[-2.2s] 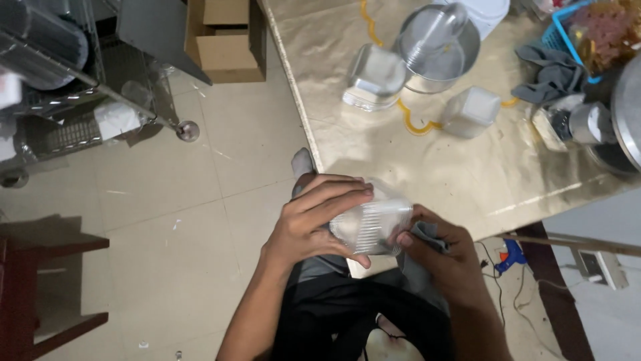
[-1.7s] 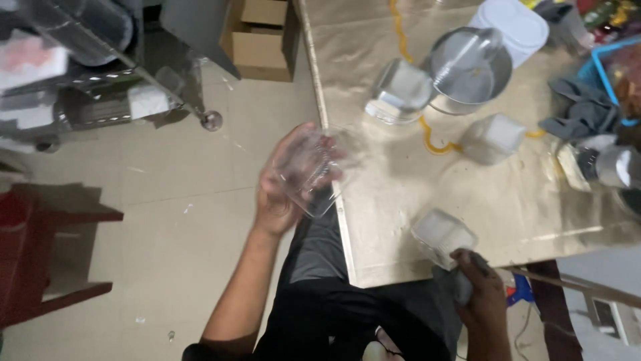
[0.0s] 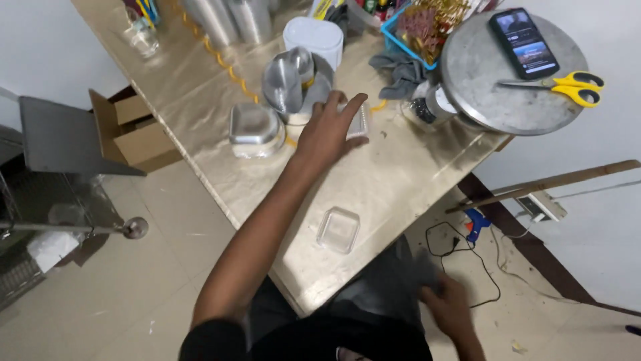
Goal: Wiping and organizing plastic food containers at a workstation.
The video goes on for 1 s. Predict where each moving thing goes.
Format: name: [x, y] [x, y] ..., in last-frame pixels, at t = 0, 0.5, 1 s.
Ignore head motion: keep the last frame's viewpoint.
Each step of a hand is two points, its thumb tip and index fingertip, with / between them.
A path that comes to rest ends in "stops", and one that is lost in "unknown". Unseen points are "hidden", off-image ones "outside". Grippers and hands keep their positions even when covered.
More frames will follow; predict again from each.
grey wiping cloth: [425, 273] [427, 284] [431, 297]
small clear nested containers: [339, 230] [339, 230] [306, 243]
left hand: [363, 144]/[366, 97] [358, 138]/[363, 97] [315, 269]/[308, 220]

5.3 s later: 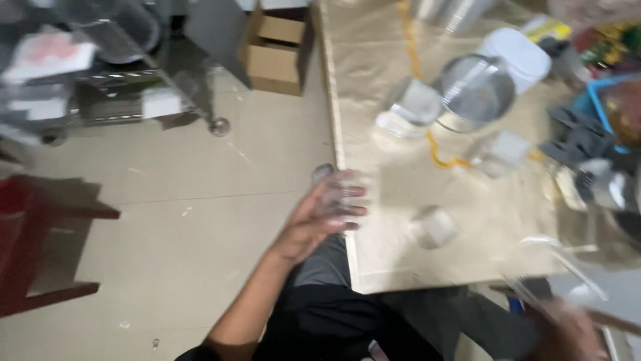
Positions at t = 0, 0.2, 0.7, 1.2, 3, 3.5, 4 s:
grey wiping cloth: hidden [474, 323] [431, 297] [424, 314] hidden outside outside
small clear ribbed container: [340, 199] [343, 198] [338, 206] [355, 210] [542, 145] hidden hidden
small clear ribbed container: hidden [504, 265] [466, 205] [466, 205] [466, 205] [466, 205] [443, 186]
left hand: [340, 222]/[345, 169] [324, 216]/[343, 160] [299, 214]/[343, 175] [329, 177]/[370, 182] [551, 170]/[559, 131] [556, 183]/[585, 130] [472, 193]/[464, 173]

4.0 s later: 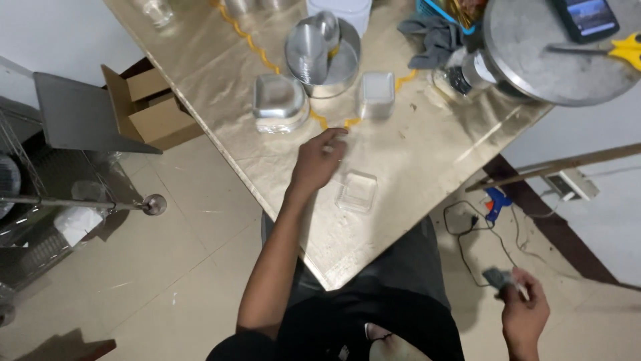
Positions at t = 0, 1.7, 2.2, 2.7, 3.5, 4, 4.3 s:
grey wiping cloth: [500, 280] hidden hidden hidden [383, 254] [411, 258] [389, 260]
small clear nested containers: [358, 192] [358, 192] [358, 192] [358, 192] [333, 222] [362, 237] [350, 230]
small clear ribbed container: [338, 152] [385, 72] hidden hidden hidden hidden hidden
small clear ribbed container: hidden hidden hidden hidden [309, 230] [348, 231] [344, 226]
left hand: [351, 153]/[341, 135] [378, 99]/[408, 70] [391, 121]/[415, 73] [363, 230]/[371, 185] [327, 240]/[303, 193] [349, 224]/[348, 198] [344, 213]/[348, 204]

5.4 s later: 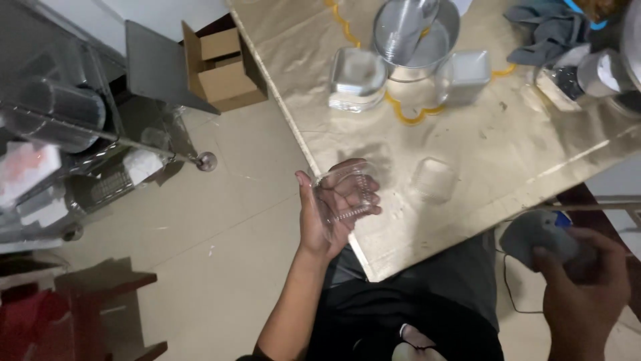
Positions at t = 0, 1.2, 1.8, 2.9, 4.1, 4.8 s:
grey wiping cloth: [541, 241] [408, 269] [490, 297] [457, 231] [407, 245] [404, 238]
small clear nested containers: [435, 178] [435, 178] [435, 178] [419, 218] [403, 250] [479, 85]
small clear ribbed container: [346, 194] [447, 231] [449, 55] hidden hidden hidden
left hand: [292, 172]/[361, 162] [477, 257]/[464, 205] [477, 73]/[461, 26] [450, 261]/[438, 187] [386, 233]/[410, 227] [491, 134]/[492, 56]
right hand: [541, 249]/[567, 236] [426, 306]/[438, 260] [507, 298]/[510, 282] [464, 263]/[481, 225] [428, 262]/[430, 246] [415, 246]/[426, 258]

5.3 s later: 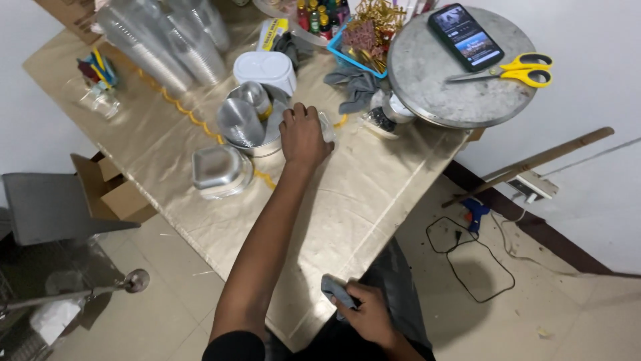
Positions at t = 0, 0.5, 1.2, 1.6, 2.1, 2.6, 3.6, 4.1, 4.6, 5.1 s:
grey wiping cloth: [339, 294] [314, 252] [307, 239] [313, 255] stops
stack of small square clear containers: [322, 130] [330, 118] [316, 137] [306, 204] [294, 248] [335, 153] [308, 81] stops
stack of large rounded clear containers: [221, 171] [221, 171] [221, 171] [221, 171] [221, 171] [221, 171] [221, 171] [215, 183] [200, 128] [322, 220]
left hand: [329, 145]/[312, 114] [331, 138]/[312, 108] [323, 160]/[294, 121] [315, 278]/[283, 187] [282, 301]/[248, 211] [255, 232]/[239, 216] [259, 238]/[243, 221] [256, 237]/[243, 222] [256, 239]/[242, 227] [250, 276]/[224, 193]
right hand: [335, 300]/[343, 301] [312, 271]/[319, 260] [304, 263]/[321, 234] [387, 264]/[401, 170] [286, 299]/[271, 216] [321, 176]/[341, 137] [226, 21]/[227, 14] [222, 205]/[183, 166] [179, 186]/[178, 76] [294, 314]/[341, 157]

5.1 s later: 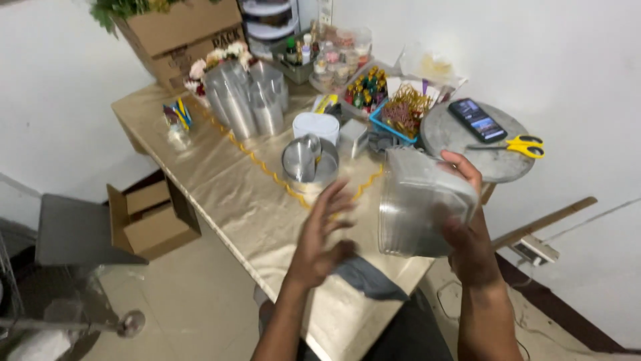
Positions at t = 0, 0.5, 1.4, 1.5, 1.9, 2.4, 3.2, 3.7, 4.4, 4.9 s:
stack of large rounded clear containers: [426, 204] [474, 255] [516, 263] [496, 264] [485, 247] [420, 244] [365, 256] [391, 209] [389, 186] [389, 186]
few large rounded clear containers: hidden hidden hidden hidden hidden hidden hidden [313, 234] [349, 248] [376, 218]
left hand: [357, 248]/[337, 187] [465, 312]/[422, 180] [527, 295]/[475, 195] [515, 292]/[462, 195] [443, 281]/[436, 254] [369, 301]/[371, 289] [334, 293]/[327, 285] [297, 241]/[302, 234] [325, 255]/[322, 252] [308, 278]/[314, 283]
right hand: [451, 225]/[452, 155] [478, 319]/[503, 208] [557, 287]/[527, 211] [532, 291]/[522, 229] [520, 271]/[481, 194] [426, 287]/[430, 187] [370, 290]/[373, 209] [374, 224]/[402, 182] [350, 253]/[340, 215] [373, 239]/[367, 202]

